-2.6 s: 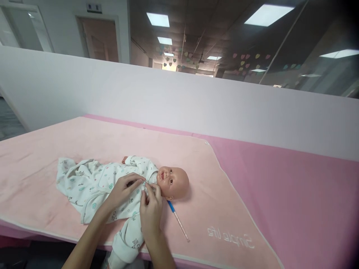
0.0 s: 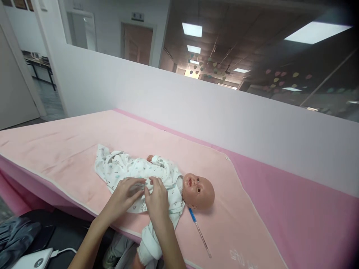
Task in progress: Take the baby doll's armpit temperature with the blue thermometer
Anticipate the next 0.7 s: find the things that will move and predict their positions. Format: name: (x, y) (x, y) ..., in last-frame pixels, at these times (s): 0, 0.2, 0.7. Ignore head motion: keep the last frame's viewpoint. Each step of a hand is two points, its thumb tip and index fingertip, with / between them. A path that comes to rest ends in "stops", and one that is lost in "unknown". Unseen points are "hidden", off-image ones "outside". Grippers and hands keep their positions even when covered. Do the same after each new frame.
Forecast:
right hand: (150, 187)/(148, 180) (149, 189)/(146, 189) (150, 184)/(146, 186)

